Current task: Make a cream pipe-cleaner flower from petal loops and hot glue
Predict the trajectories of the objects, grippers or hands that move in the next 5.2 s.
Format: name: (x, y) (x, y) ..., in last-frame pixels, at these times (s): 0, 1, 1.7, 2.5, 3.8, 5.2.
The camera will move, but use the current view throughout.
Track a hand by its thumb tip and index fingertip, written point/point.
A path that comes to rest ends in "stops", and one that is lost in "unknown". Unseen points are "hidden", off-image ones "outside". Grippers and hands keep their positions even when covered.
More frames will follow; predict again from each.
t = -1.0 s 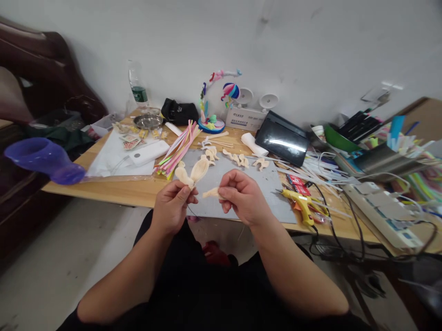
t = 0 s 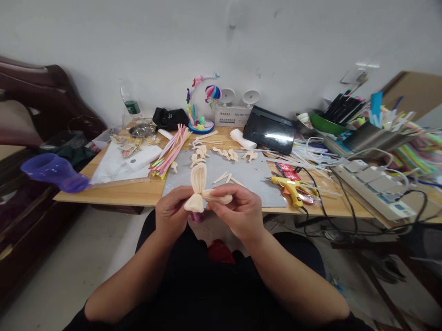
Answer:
cream pipe-cleaner flower on wire stem: (198, 191) (191, 196) (197, 207) (192, 194) (168, 176) (166, 188)
cream pipe-cleaner petal loop: (221, 198) (211, 196) (204, 185) (208, 180) (243, 169) (247, 169)
left hand: (196, 200)/(199, 198) (190, 200)/(191, 195) (195, 205)/(194, 198) (192, 195)/(191, 192) (173, 182)/(172, 187) (171, 195)/(169, 191)
right hand: (208, 204)/(212, 195) (202, 211)/(208, 183) (197, 186)/(203, 191) (200, 180)/(207, 192) (236, 171)/(239, 177) (186, 190)/(190, 190)

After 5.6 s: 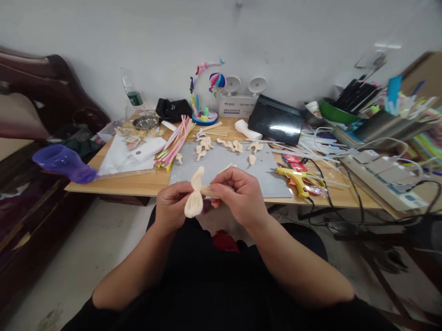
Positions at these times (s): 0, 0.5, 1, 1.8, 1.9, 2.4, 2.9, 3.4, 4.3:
cream pipe-cleaner flower on wire stem: (195, 193) (213, 192) (216, 192) (203, 201) (202, 203) (196, 203) (182, 192) (174, 193) (174, 196)
yellow hot glue gun: (294, 178) (294, 178) (294, 178) (294, 178) (294, 178) (294, 178) (296, 177) (309, 168) (244, 218)
cream pipe-cleaner petal loop: (207, 190) (231, 189) (232, 188) (221, 220) (220, 222) (205, 217) hidden hidden hidden
left hand: (198, 197)/(193, 190) (210, 199)/(207, 195) (214, 200)/(211, 195) (199, 194)/(198, 199) (199, 196)/(199, 201) (201, 201)/(199, 201) (189, 193)/(191, 196) (187, 198)/(185, 199) (187, 192)/(182, 199)
right hand: (210, 185)/(214, 186) (223, 200)/(222, 200) (224, 197)/(224, 202) (215, 209)/(209, 212) (215, 212)/(208, 216) (216, 206)/(215, 192) (296, 187)/(304, 185) (298, 179)/(301, 177) (225, 228)/(232, 223)

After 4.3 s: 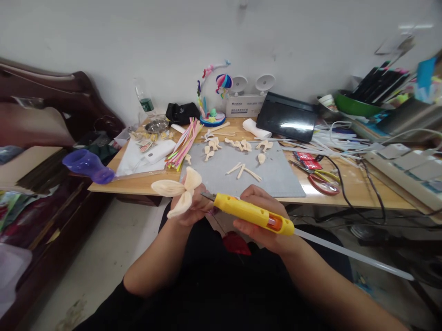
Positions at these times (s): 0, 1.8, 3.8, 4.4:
cream pipe-cleaner flower on wire stem: (183, 192) (156, 181) (193, 192) (207, 188)
yellow hot glue gun: (253, 213) (305, 173) (311, 180) (311, 180)
cream pipe-cleaner petal loop: hidden hidden (207, 178) (212, 170)
left hand: (195, 188)/(192, 195) (165, 186)/(167, 182) (205, 183)/(200, 190) (211, 190)/(207, 190)
right hand: (234, 224)/(240, 218) (299, 172)/(305, 178) (210, 201)/(212, 209) (217, 195)/(215, 192)

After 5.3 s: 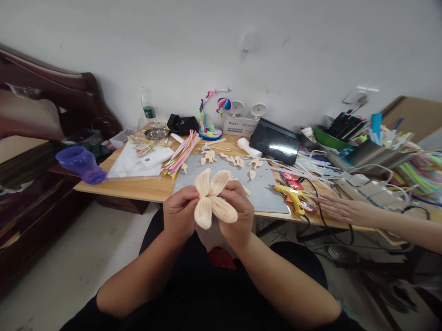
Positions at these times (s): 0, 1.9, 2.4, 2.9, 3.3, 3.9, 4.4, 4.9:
cream pipe-cleaner flower on wire stem: (210, 197) (225, 173) (233, 176) (251, 185) (250, 203) (211, 199) (200, 195) (198, 198)
yellow hot glue gun: (292, 196) outside hidden hidden hidden hidden hidden hidden
left hand: (205, 200)/(200, 196) (230, 182)/(224, 185) (237, 185)/(231, 187) (241, 190)/(247, 195) (240, 207)/(246, 210) (206, 212)/(210, 205) (190, 217)/(203, 209) (199, 207)/(197, 202)
right hand: (210, 199)/(211, 194) outside unknown

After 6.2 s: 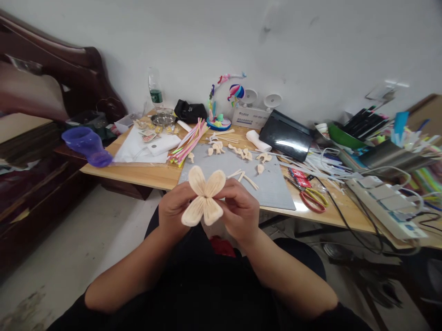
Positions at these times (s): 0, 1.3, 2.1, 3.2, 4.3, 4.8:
cream pipe-cleaner flower on wire stem: (204, 197) (185, 192) (153, 161) (186, 187) (216, 186) (260, 175)
cream pipe-cleaner petal loop: (191, 157) (191, 157) (190, 157) (203, 176) (235, 181) (283, 182)
right hand: (209, 201)/(210, 198) (194, 195)/(187, 193) (190, 162)/(189, 157) (194, 191)/(199, 190) (221, 188)/(228, 189) (275, 185)/(269, 185)

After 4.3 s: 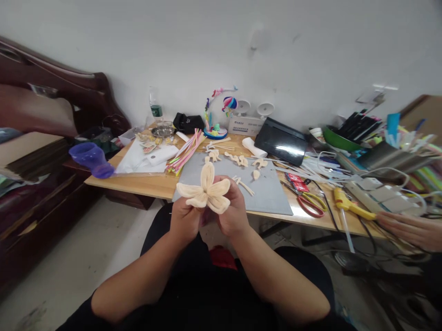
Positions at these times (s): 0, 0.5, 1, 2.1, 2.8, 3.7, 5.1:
cream pipe-cleaner flower on wire stem: (205, 192) (249, 181) (242, 175) (247, 172) (256, 179) (231, 174) (231, 171)
yellow hot glue gun: (347, 203) (347, 203) (364, 199) (389, 200) (297, 215) (326, 204) (334, 196)
cream pipe-cleaner petal loop: (220, 188) (272, 187) (287, 177) (287, 177) (287, 177) (287, 177) (267, 172)
left hand: (207, 200)/(207, 200) (253, 187)/(251, 189) (247, 180)/(246, 182) (255, 182)/(249, 186) (259, 191)/(255, 193) (239, 184)/(232, 185) (235, 181)/(233, 182)
right hand: (207, 195)/(216, 195) (264, 191)/(259, 190) (324, 195)/(318, 191) (364, 202)/(366, 199) (275, 223)/(275, 221) (311, 208)/(310, 207) (270, 176)/(262, 174)

